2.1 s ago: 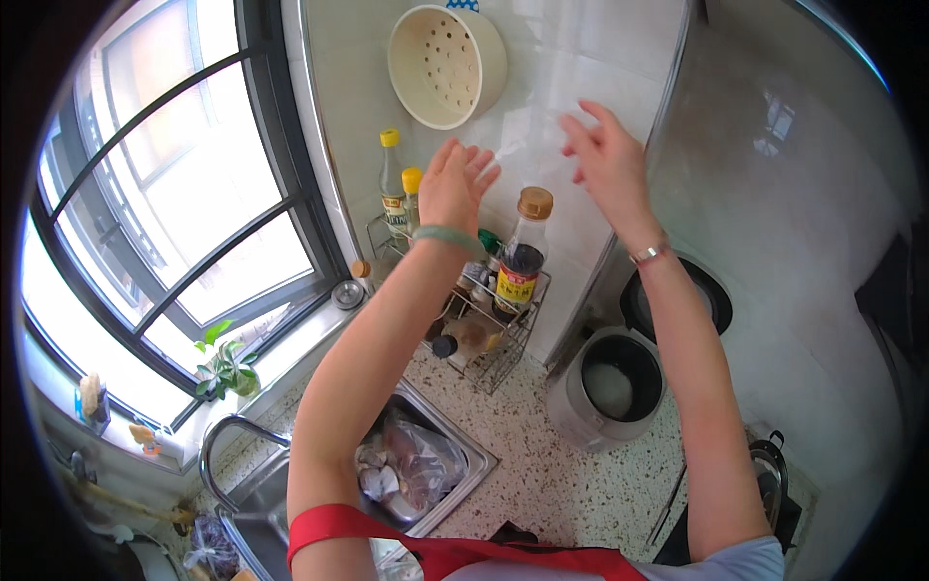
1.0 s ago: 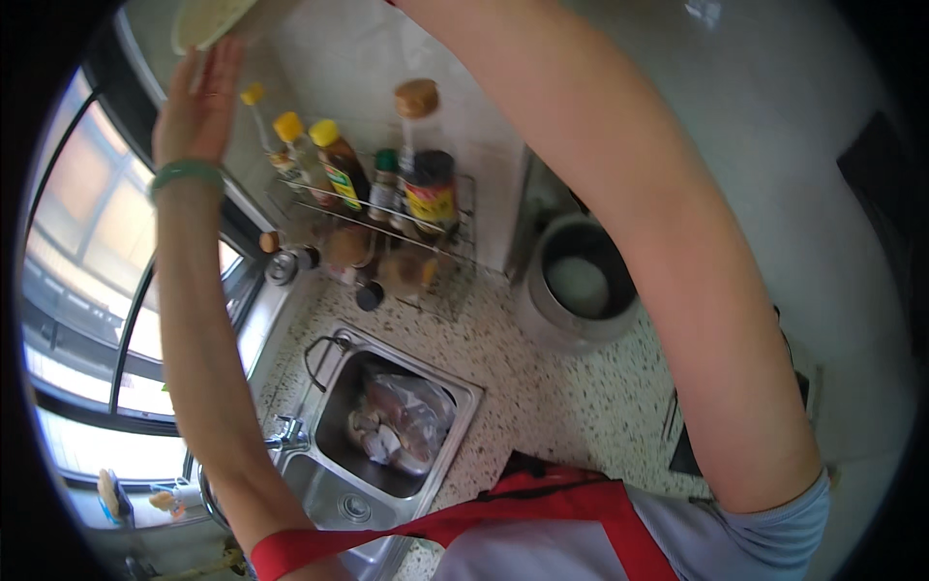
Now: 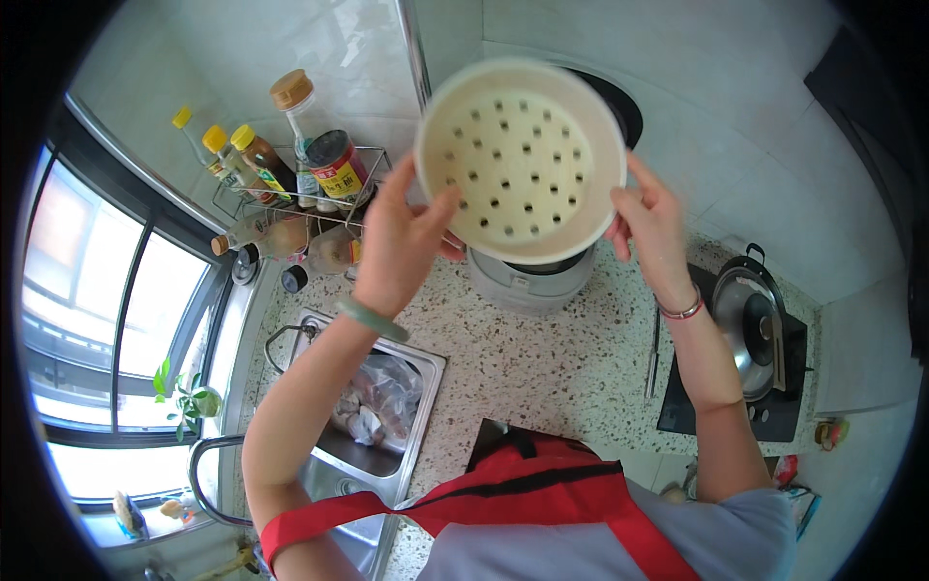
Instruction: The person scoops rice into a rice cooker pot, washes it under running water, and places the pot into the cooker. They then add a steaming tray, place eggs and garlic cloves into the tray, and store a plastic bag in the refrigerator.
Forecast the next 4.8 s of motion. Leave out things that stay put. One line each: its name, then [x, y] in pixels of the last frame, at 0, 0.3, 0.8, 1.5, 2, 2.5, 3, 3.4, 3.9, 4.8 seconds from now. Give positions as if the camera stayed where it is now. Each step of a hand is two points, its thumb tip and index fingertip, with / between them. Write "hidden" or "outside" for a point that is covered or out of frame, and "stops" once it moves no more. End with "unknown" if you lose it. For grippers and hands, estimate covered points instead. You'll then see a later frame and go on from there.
cream perforated steaming tray: [520, 163] [536, 214] [534, 225] [516, 182] [509, 338] [522, 343] [522, 346] [533, 333] [536, 285] [533, 227]
left hand: [454, 189]/[443, 158] [492, 232]/[477, 201] [491, 245]/[475, 206] [453, 183]/[445, 172] [442, 331]/[455, 291] [458, 341]/[468, 301] [461, 344]/[472, 305] [474, 332]/[480, 292] [467, 290]/[469, 251] [489, 245]/[471, 210]
right hand: [616, 194]/[608, 150] [593, 229]/[592, 201] [585, 237]/[586, 212] [606, 169]/[584, 173] [536, 262]/[529, 276] [507, 255]/[503, 270] [524, 240]/[518, 254] [526, 228]/[521, 237] [543, 184]/[537, 197] [577, 206]/[573, 191]

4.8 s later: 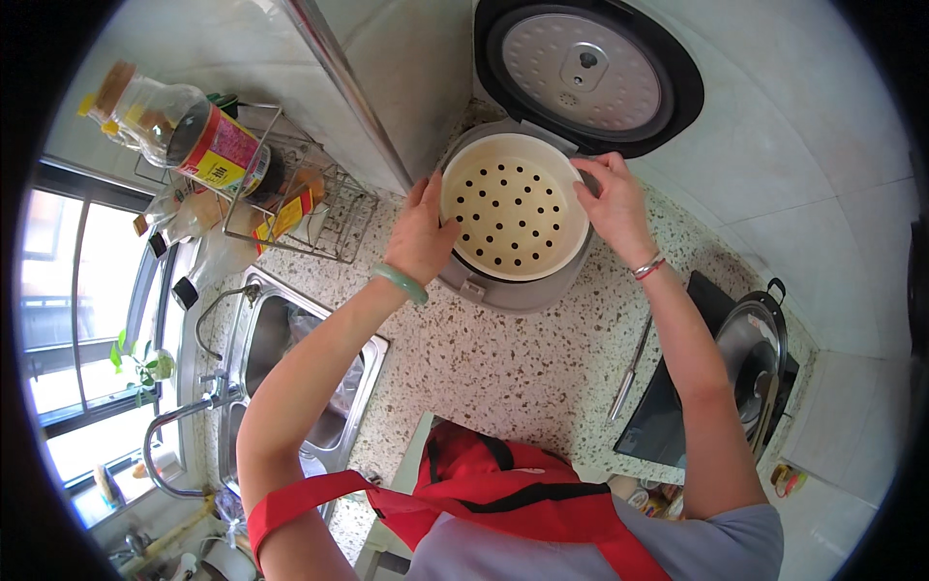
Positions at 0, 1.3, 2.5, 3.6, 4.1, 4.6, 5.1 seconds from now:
small steel bowl with two eggs: hidden outside outside [299, 580] outside [275, 562] [365, 495]
clear plastic bag of dumplings: hidden outside outside outside outside [266, 573] [321, 487]
left hand: [451, 220]/[436, 170] [260, 507]/[262, 495] outside outside outside/[281, 578] [255, 554]/[250, 547] [299, 448]/[301, 436]
right hand: [580, 186]/[578, 165] [259, 486]/[266, 486] [287, 556]/[287, 552] [298, 559]/[300, 555] [292, 562]/[294, 558] [275, 542]/[275, 534] [394, 469]/[400, 462]

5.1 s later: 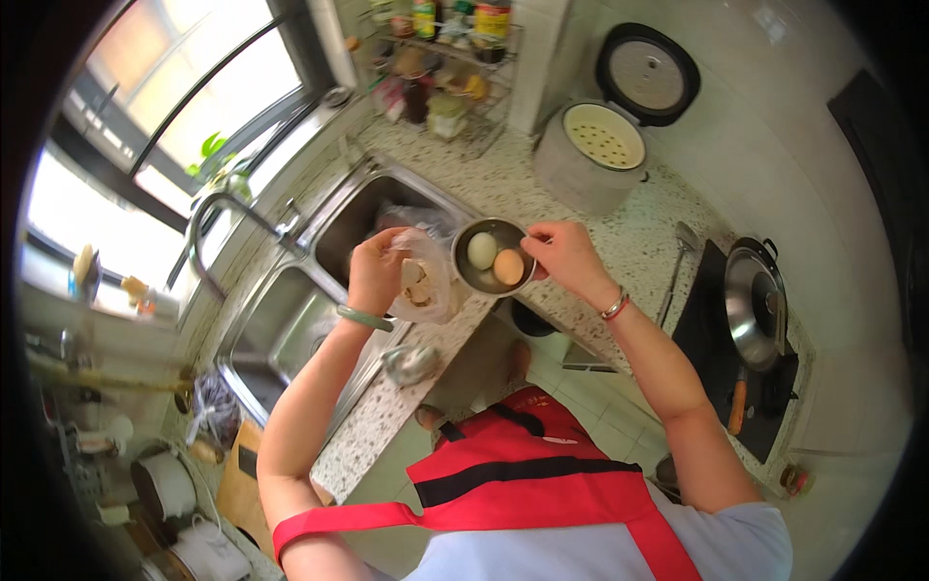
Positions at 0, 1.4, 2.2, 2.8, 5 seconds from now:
small steel bowl with two eggs: [493, 257] [590, 136] stops
clear plastic bag of dumplings: [421, 279] [547, 205] [537, 199] [529, 196] [543, 201]
white dumpling: hidden hidden hidden [533, 209] [575, 151]
left hand: [408, 244]/[415, 236] [533, 198]/[536, 191] [517, 201]/[516, 182] [508, 197]/[513, 179] [517, 195]/[521, 190]
right hand: [525, 241]/[524, 247] [609, 136]/[609, 146] [541, 210]/[535, 203] [537, 214]/[539, 207] [608, 155]/[610, 157]

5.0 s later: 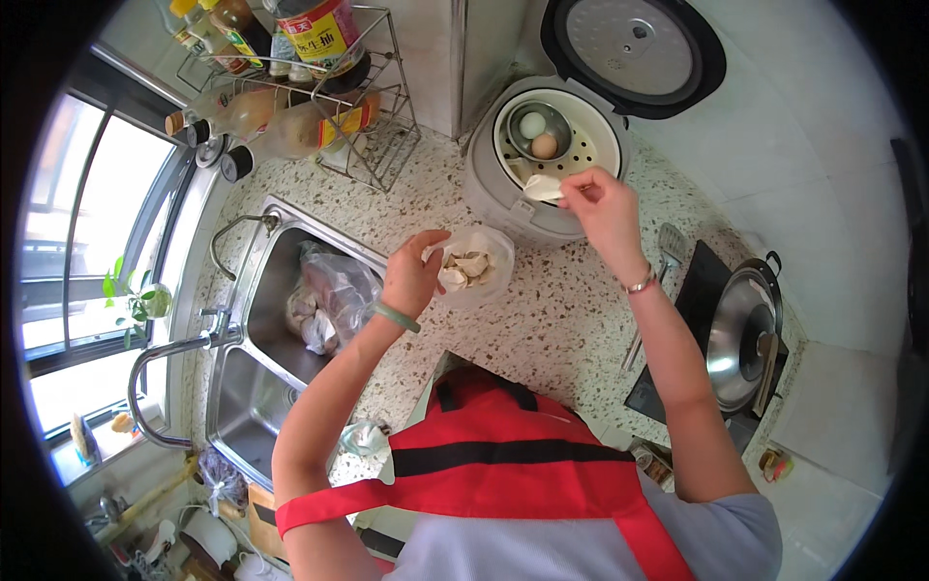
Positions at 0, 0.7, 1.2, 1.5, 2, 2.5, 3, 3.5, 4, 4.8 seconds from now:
white dumpling: hidden hidden hidden hidden [464, 263] [475, 263] [562, 179] [567, 187] stops
left hand: [441, 252]/[446, 240] [447, 255]/[451, 245] [444, 251]/[448, 239] [447, 255]/[453, 243] [446, 248]/[454, 237] [445, 250]/[452, 238] [456, 256]/[459, 244] [454, 256]/[457, 242] [444, 271]/[445, 253] [451, 260]/[455, 246]
right hand: [566, 186]/[569, 187] [560, 185]/[560, 182] [479, 265]/[475, 259] [476, 268]/[473, 260] [478, 269]/[477, 261] [480, 270]/[480, 247] [566, 191]/[568, 178] [571, 189]/[581, 182] [462, 282]/[464, 280] [598, 168]/[603, 170]

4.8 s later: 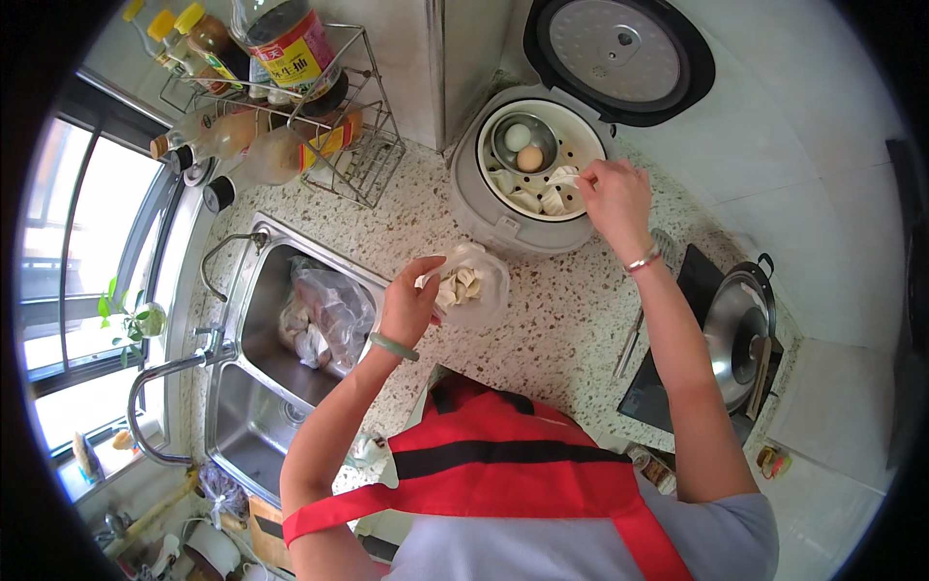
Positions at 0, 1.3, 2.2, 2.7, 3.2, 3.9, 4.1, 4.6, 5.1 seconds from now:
white dumpling: [563, 176] [540, 185] stops
white dumpling: hidden hidden [575, 151] [565, 139] stops
right hand: [583, 180]/[588, 181] [463, 277]/[461, 272] [583, 159]/[581, 143] [571, 147]/[575, 140] [581, 159]/[580, 152] [481, 282]/[480, 273] [479, 277]/[479, 270] [474, 267]/[473, 270] [492, 293]/[486, 281]

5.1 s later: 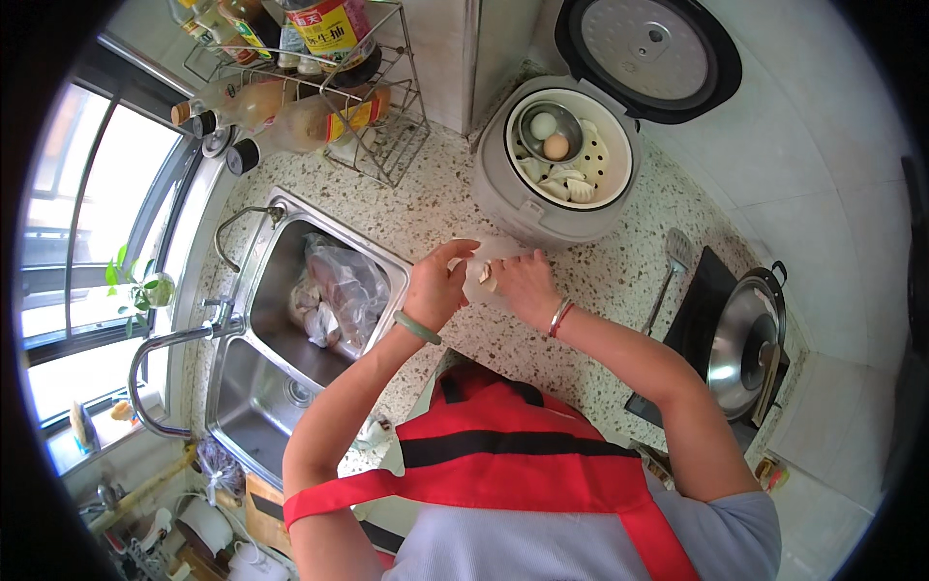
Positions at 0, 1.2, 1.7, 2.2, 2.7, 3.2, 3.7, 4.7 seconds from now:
clear plastic bag of dumplings: [486, 273] [495, 279] [487, 279] [484, 272] [500, 276] [499, 276] [493, 276] [507, 300]
white dumpling: [488, 275] [587, 154] [583, 161] stops
white dumpling: hidden hidden hidden [477, 276] [605, 166] [593, 152] [600, 155] [600, 155]
left hand: [464, 262]/[473, 247] [463, 258]/[474, 243] [460, 260]/[462, 241] [459, 267]/[462, 246] [472, 266]/[477, 249] [468, 267]/[471, 250] [462, 278]/[457, 256] [490, 296]/[494, 295]
right hand: [509, 280]/[504, 268] [590, 163]/[597, 148] [487, 276]/[489, 273] [489, 281]/[486, 276] [619, 154]/[614, 150] [597, 143]/[594, 143] [542, 293]/[545, 277] [505, 293]/[502, 279]

